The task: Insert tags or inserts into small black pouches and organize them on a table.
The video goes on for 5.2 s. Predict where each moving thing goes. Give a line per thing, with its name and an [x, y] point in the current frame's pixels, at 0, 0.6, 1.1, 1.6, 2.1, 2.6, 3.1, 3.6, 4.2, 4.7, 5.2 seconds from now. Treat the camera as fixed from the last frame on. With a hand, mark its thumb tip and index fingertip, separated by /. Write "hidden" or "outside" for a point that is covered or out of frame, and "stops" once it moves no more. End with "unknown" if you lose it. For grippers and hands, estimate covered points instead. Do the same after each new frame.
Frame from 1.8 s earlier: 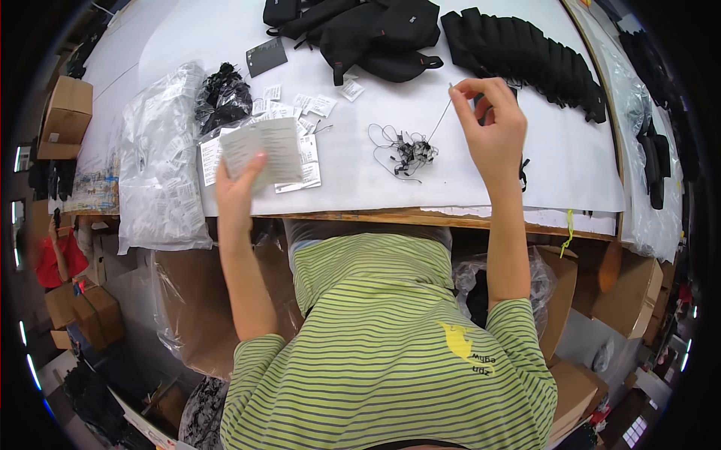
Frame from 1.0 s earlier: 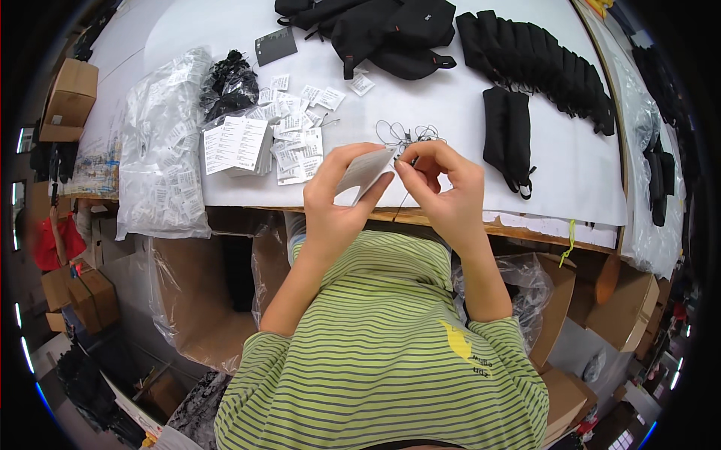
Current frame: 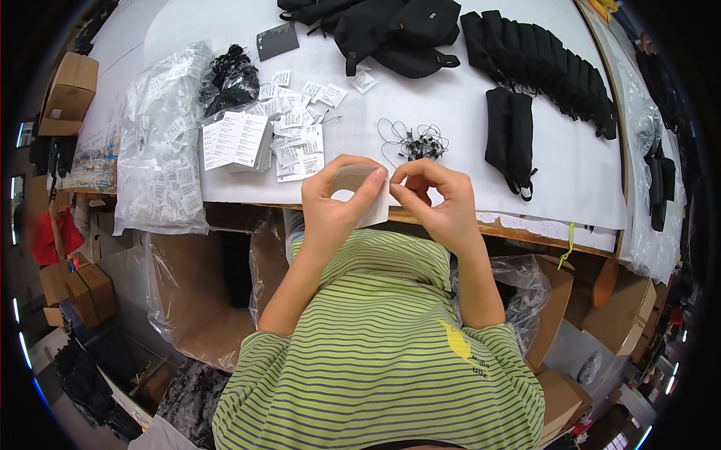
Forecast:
folded gray hang tag: [365, 193] [365, 194] [369, 186] [388, 189] [382, 188] [388, 187] [383, 217] [395, 215] [416, 171] [407, 172] [398, 173]
black tag string: hidden hidden [395, 173] [408, 166] [411, 167] [416, 180] [402, 200] [408, 180] [402, 166] [399, 169] [395, 173]
black zippered pouch: [366, 27] [366, 27] [366, 27] [366, 27] [366, 27] [366, 27] [366, 27] [366, 27] [382, 85] [383, 120] [382, 123]
left hand: [378, 174]/[377, 169] [379, 177]/[376, 171] [376, 184]/[373, 161] [414, 214]/[390, 158] [389, 196]/[400, 171] [327, 166]/[345, 174] [388, 200]/[392, 188] [400, 167]/[396, 164] [386, 137]/[385, 129] [372, 178]/[373, 170] [369, 178]/[368, 173]
right hand: [395, 190]/[399, 185] [394, 191]/[397, 186] [398, 185]/[402, 181] [408, 177]/[413, 172] [409, 176]/[416, 170] [415, 189]/[422, 181] [405, 203]/[410, 197] [412, 195]/[412, 199] [419, 163]/[419, 165] [387, 186]/[387, 178] [422, 171]/[427, 170]

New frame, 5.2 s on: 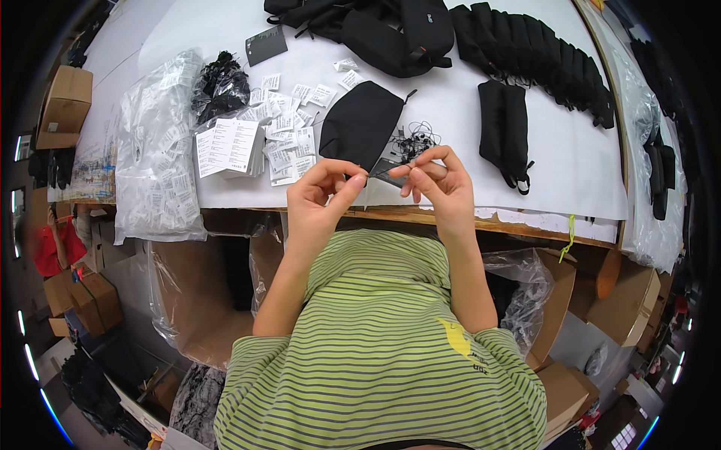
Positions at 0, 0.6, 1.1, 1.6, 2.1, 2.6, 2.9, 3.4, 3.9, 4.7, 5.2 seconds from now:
folded gray hang tag: [389, 172] [390, 184] [386, 182] [379, 202] [424, 242] [410, 268] [412, 252] [403, 250] [441, 229] [466, 157] [464, 155]
black tag string: [385, 172] [383, 181] [391, 183] [384, 178] [408, 207] [432, 238] [428, 236] [422, 232] [398, 186] [447, 205] [443, 201]
black zippered pouch: [360, 125] [363, 129] [363, 128] [363, 131] [359, 152] [378, 179] [375, 182] [357, 191] [334, 185] [380, 243] [368, 243]
left hand: [359, 179]/[358, 173] [378, 190]/[375, 187] [380, 188]/[377, 186] [382, 192]/[379, 190] [400, 257]/[397, 251] [348, 194]/[361, 186] [350, 207]/[362, 195] [333, 206]/[342, 193] [313, 205]/[303, 195] [355, 270]/[347, 256] [354, 266]/[347, 252]
right hand: [412, 170]/[419, 168] [395, 173]/[397, 182] [397, 172]/[397, 179] [391, 178]/[400, 190] [386, 162]/[377, 173] [411, 190]/[417, 184] [414, 192]/[420, 187] [414, 220]/[419, 170] [448, 219]/[438, 192] [477, 151]/[463, 173] [477, 148]/[460, 169]

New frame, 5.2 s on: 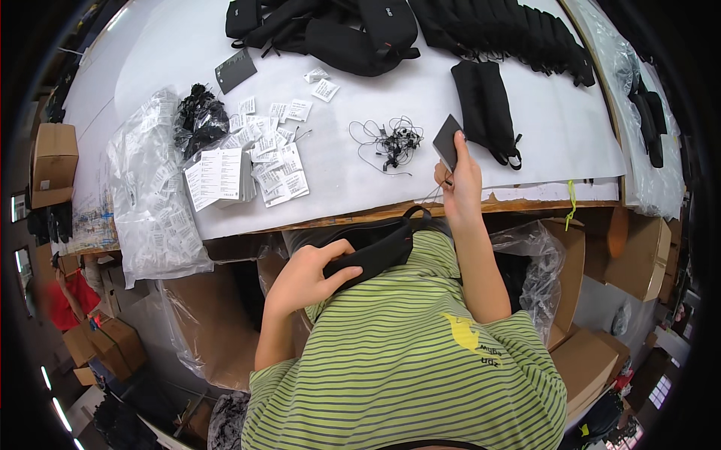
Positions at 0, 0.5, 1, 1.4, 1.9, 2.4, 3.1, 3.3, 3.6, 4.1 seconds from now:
black zippered pouch: [363, 250] [364, 250] [366, 233] [362, 234] [366, 213] [334, 182] [368, 200] [373, 211] [350, 193] [310, 183]
left hand: [359, 272]/[350, 259] [358, 270]/[347, 256] [368, 253]/[364, 240] [298, 163]/[288, 151] [291, 145]/[286, 142] [314, 188]/[299, 159] [379, 196]/[368, 166] [385, 204]/[377, 174] [354, 177]/[350, 159] [301, 159]/[305, 145]
right hand: [460, 133]/[447, 157] [467, 129]/[451, 155] [387, 245]/[401, 236] [394, 249]/[394, 234] [401, 225]/[398, 214] [389, 210]/[386, 195] [412, 154]/[410, 116] [417, 138]/[418, 119] [410, 169]/[406, 162] [401, 231]/[387, 225]

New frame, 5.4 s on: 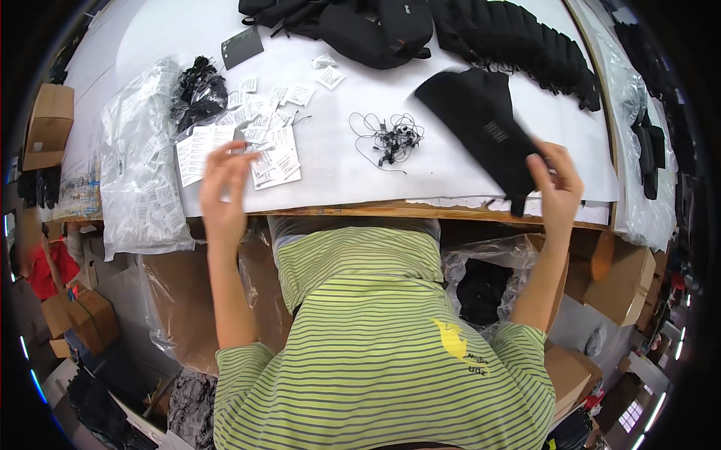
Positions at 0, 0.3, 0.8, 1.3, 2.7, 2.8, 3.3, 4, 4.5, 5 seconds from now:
black zippered pouch: [482, 133] [518, 120] stops
folded gray hang tag: [203, 152] [208, 151] [207, 153] [211, 148] [344, 231] [345, 236] [402, 199] [382, 176] [398, 189] [398, 199]
black tag string: hidden [393, 167] [393, 167] [407, 121] [374, 198] [366, 199] [415, 164] [389, 169] [371, 173] [385, 185]
black zippered pouch: [404, 20] [404, 20] [404, 20] [404, 20] [404, 20] [404, 20] [404, 20] [417, 121] [398, 123] [391, 130]
left hand: [259, 171]/[268, 159] [207, 155]/[190, 143] [204, 154]/[183, 142] [202, 154]/[192, 155] [339, 195]/[358, 202] [353, 198]/[361, 199] [392, 70]/[382, 62] [384, 167]/[389, 153] [329, 170]/[325, 166] [377, 194]/[373, 189]
right hand: [514, 167]/[516, 147] [518, 149]/[527, 130] [422, 168]/[426, 163] [434, 102]/[436, 104] [373, 197]/[381, 190] [370, 201]/[378, 197] [413, 182]/[416, 184] [395, 170]/[393, 165] [414, 174]/[416, 163] [394, 181]/[396, 180]

